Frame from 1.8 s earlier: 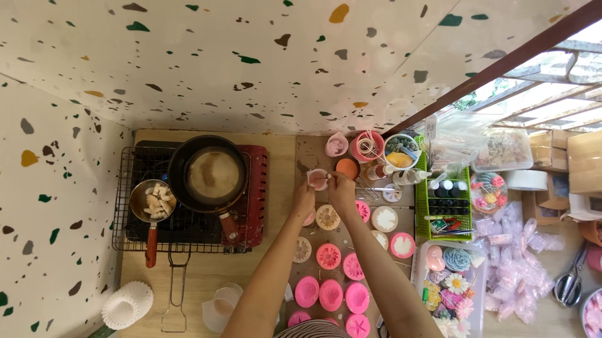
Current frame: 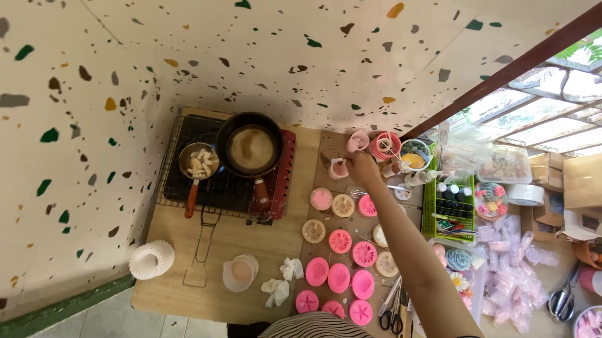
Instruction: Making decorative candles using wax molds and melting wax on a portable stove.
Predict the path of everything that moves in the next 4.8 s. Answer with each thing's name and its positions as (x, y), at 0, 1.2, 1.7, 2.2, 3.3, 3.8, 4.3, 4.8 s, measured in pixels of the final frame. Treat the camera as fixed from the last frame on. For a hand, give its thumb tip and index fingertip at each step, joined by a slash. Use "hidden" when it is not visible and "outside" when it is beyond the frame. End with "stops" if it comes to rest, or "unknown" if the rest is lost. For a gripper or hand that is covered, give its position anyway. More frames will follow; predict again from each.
large black saucepan: (249, 146) (249, 146) (249, 146) (250, 142) (328, 175) (334, 180) (335, 182) (329, 181)
small stirring spoon: (342, 161) (378, 173) (378, 173) (378, 173) hidden hidden hidden hidden
right hand: (347, 161)/(345, 157) (383, 183)/(391, 180) (295, 183)/(292, 187) (267, 183)/(273, 189) (345, 225)/(348, 231) (349, 231)/(352, 236) stops

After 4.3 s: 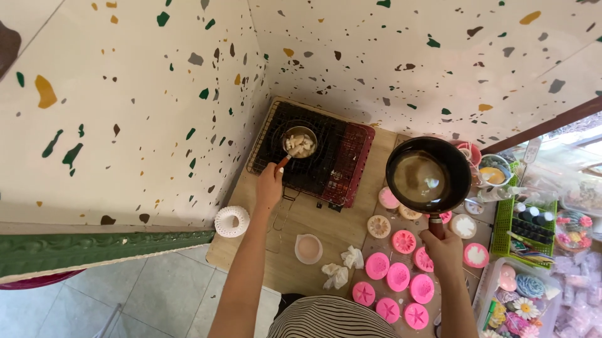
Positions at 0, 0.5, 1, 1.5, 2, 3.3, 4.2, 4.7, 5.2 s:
large black saucepan: (428, 175) (422, 173) (419, 175) (421, 180) (461, 181) (462, 188) (469, 195) (475, 203) (479, 208)
left hand: (280, 168)/(278, 171) (281, 165)/(280, 167) (285, 170)/(278, 168) (286, 175)/(283, 179) (283, 176)/(278, 180) (286, 172)/(286, 178) (285, 174)/(274, 175) (325, 210)/(324, 212) (326, 207)/(325, 211)
right hand: (424, 232)/(425, 237) (421, 231)/(423, 237) (418, 234)/(420, 241) (418, 238)/(420, 244) (443, 240)/(444, 245) (446, 247)/(448, 253) (448, 254)/(451, 261) (456, 265)/(457, 273) (458, 268)/(460, 276)

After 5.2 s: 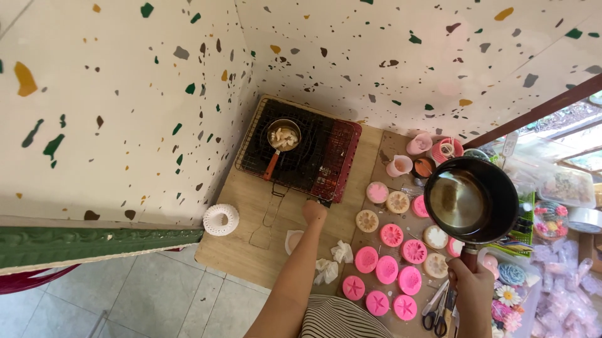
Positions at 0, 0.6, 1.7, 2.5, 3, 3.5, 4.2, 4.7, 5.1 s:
large black saucepan: (470, 200) (474, 203) (431, 206) (431, 229) (435, 233) (436, 230) (437, 221) (419, 164) (395, 141)
small metal pan with orange handle: (283, 136) (283, 136) (283, 136) (291, 132) (298, 127) (295, 130) (288, 130) stops
left hand: (320, 205)/(319, 209) (320, 202)/(321, 208) (275, 265)/(273, 266) (279, 160)/(283, 164) (277, 155)/(279, 160) (278, 161)/(284, 166) (274, 161)/(280, 165) (275, 163)/(279, 168) (273, 165)/(256, 156)
right hand: (451, 260)/(453, 268) (454, 264)/(456, 272) (416, 266)/(417, 273) (409, 287)/(409, 294) (408, 290)/(408, 296) (409, 288)/(409, 294) (410, 281)/(411, 287) (403, 228)/(404, 234) (388, 201)/(389, 206)

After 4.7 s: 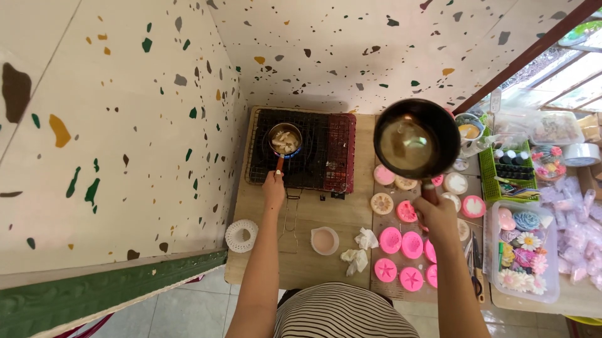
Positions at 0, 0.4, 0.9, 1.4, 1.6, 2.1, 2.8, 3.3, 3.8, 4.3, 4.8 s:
large black saucepan: (417, 139) (390, 123) (388, 124) (394, 125) (395, 125) (398, 124) (398, 122) (396, 123) (397, 125) stops
left hand: (278, 171)/(282, 174) (278, 172)/(259, 167) (284, 178)/(278, 175) (282, 174)/(281, 177) (281, 174)/(279, 177) (281, 176)/(277, 173) (285, 179)/(272, 174) (259, 210)/(257, 210) (247, 227)/(244, 225) (264, 209)/(261, 206) (282, 177)/(280, 184)
right hand: (417, 201)/(418, 207) (396, 180)/(398, 185) (396, 180)/(398, 184) (401, 182)/(402, 187) (401, 182)/(403, 188) (403, 183)/(405, 189) (403, 181)/(406, 187) (402, 182)/(405, 188) stops

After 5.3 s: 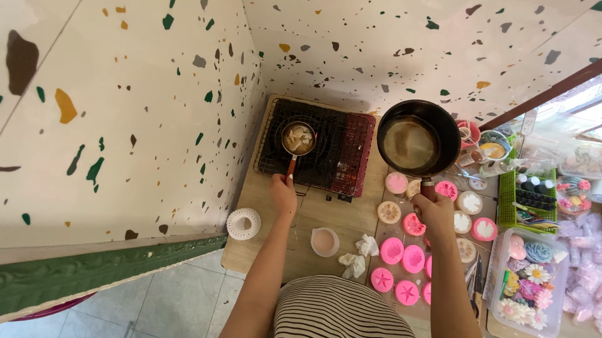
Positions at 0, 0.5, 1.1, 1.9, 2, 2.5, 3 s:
small metal pan with orange handle: (298, 138) (299, 134) (300, 135) (301, 130) (302, 129) (312, 133) (310, 135)
left hand: (290, 176)/(285, 178) (290, 169)/(285, 173) (292, 170)/(292, 172) (290, 154)/(295, 163) (290, 154)/(294, 162) (293, 166)/(299, 172) (292, 166)/(297, 173)

